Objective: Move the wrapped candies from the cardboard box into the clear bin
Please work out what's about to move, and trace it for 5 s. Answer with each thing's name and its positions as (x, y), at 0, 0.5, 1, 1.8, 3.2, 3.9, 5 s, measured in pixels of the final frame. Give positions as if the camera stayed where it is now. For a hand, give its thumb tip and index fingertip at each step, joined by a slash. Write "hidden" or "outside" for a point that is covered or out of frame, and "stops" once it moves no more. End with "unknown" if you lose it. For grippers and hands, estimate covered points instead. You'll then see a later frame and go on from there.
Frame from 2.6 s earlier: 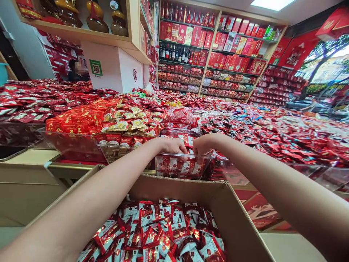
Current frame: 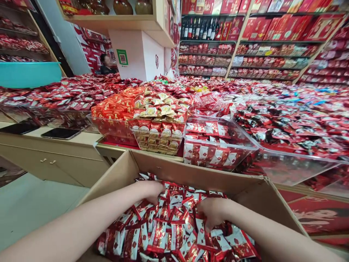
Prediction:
red and white wrapped candy: hidden hidden hidden (189, 181) (207, 127) (188, 133) hidden
left hand: (164, 203)/(165, 197) (167, 207)/(175, 191) (161, 200)/(161, 195) (191, 165)/(188, 175) (164, 155)/(165, 157) (163, 156)/(164, 158) (164, 159)/(164, 163)
right hand: (208, 233)/(204, 223) (203, 218)/(200, 210) (204, 218)/(201, 211) (193, 192)/(184, 191) (206, 125)/(211, 119) (188, 135)/(192, 131) (190, 141)/(190, 141)

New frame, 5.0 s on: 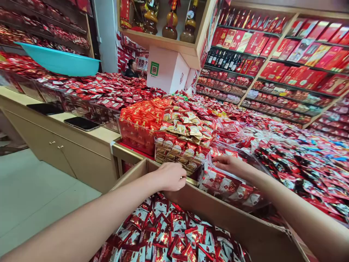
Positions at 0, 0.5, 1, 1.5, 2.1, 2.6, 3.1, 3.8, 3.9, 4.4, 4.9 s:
red and white wrapped candy: hidden hidden (162, 210) (188, 196) (211, 203) (234, 163) (223, 164) (230, 165) (230, 165) hidden hidden
left hand: (185, 179)/(182, 181) (185, 180)/(185, 181) (186, 180)/(186, 180) (197, 177)/(190, 185) (217, 206)/(220, 189) (190, 170)/(187, 171) (191, 170)/(188, 172) (191, 171)/(187, 173) (191, 171)/(188, 173) (191, 173)/(189, 175) (194, 179)/(191, 178)
right hand: (212, 165)/(210, 164) (205, 230)/(205, 237) (162, 217)/(164, 204) (196, 205)/(192, 210) (220, 209)/(221, 209) (237, 164)/(242, 163) (227, 169)/(229, 171) (238, 156)/(237, 159) (243, 164)/(238, 168) (200, 255)/(195, 228) (204, 232)/(204, 231)

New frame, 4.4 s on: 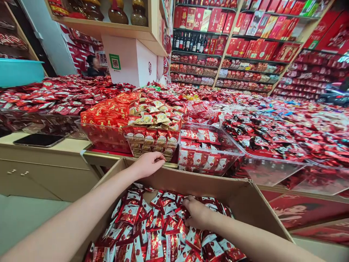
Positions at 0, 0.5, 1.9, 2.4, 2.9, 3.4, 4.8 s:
red and white wrapped candy: hidden hidden (182, 189) (217, 141) (213, 145) (213, 144) hidden
left hand: (165, 161)/(165, 163) (167, 165)/(166, 165) (180, 196)/(181, 193) (164, 158)/(163, 159) (164, 158)/(163, 159) (165, 158)/(163, 159) (184, 186)/(182, 193)
right hand: (189, 227)/(183, 207) (189, 207)/(189, 207) (185, 191)/(188, 191) (222, 132)/(219, 129) (216, 138)/(213, 139) (215, 139)/(214, 142) (186, 191)/(186, 190)

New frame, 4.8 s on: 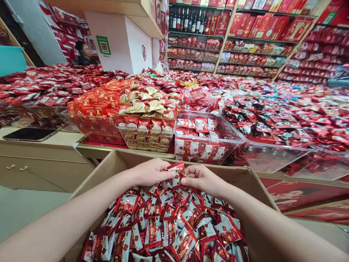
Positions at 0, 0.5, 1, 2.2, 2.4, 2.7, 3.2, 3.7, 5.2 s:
red and white wrapped candy: (177, 174) (208, 114) (207, 127) hidden hidden hidden hidden hidden hidden
red and white wrapped candy: hidden hidden hidden hidden hidden (169, 187) (170, 172) (197, 126) hidden
left hand: (178, 176)/(177, 183) (158, 146)/(156, 152) (157, 145)/(156, 149) (161, 154)/(161, 153) (161, 153)/(160, 153) (164, 165)/(165, 165) (168, 164)/(167, 169) (156, 148)/(156, 150) (156, 152)/(159, 153)
right hand: (180, 181)/(180, 180) (213, 116)/(213, 112) (206, 130)/(202, 128) (183, 210)/(182, 190) (184, 201)/(182, 188) (177, 185)/(178, 185) (185, 166)/(184, 168) (197, 127)/(195, 125) unknown

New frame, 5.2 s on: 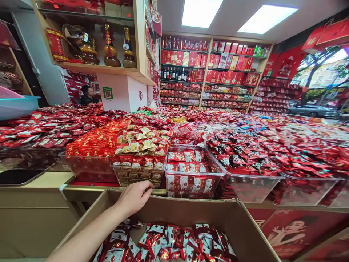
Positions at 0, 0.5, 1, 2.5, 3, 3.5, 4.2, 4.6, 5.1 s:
red and white wrapped candy: hidden (165, 225) (177, 201) (177, 172) (175, 152) (172, 167) hidden hidden hidden
red and white wrapped candy: hidden (163, 209) (169, 195) (140, 181) (142, 183) (143, 182) (165, 195) (192, 150) (186, 159)
red and white wrapped candy: hidden (169, 221) (180, 229) (147, 198) (144, 201) (145, 201) (163, 233) (153, 208) (147, 205)
left hand: (151, 189)/(154, 190) (164, 203)/(171, 197) (181, 207)/(183, 192) (152, 185)/(153, 184) (151, 187)/(150, 184) (152, 187)/(152, 185) (173, 216)/(173, 179) (161, 194)/(161, 182) (155, 190)/(156, 186)

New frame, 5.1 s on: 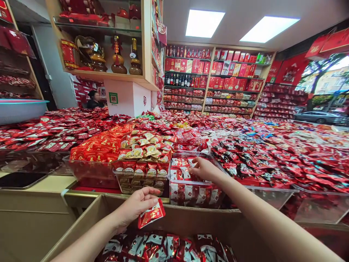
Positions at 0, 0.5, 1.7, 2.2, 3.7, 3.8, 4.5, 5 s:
red and white wrapped candy: (192, 164) (186, 171) hidden hidden hidden hidden hidden hidden
red and white wrapped candy: (152, 213) (154, 215) (205, 163) (211, 173) hidden hidden hidden hidden
red and white wrapped candy: hidden hidden hidden hidden hidden (185, 236) (186, 234) (178, 207)
red and white wrapped candy: hidden hidden hidden hidden hidden (170, 250) outside outside
left hand: (160, 197)/(160, 193) (161, 200)/(162, 196) (159, 196)/(162, 194) (160, 202)/(162, 204) (161, 202)/(166, 198) (165, 204)/(170, 198) (184, 249)/(188, 216) (162, 249)/(179, 207)
right hand: (191, 169)/(193, 162) (187, 172)/(189, 171) (212, 163)/(207, 160) (215, 165)/(211, 167) outside (184, 258)/(180, 244) (187, 214)/(185, 217) (188, 219)/(184, 220)

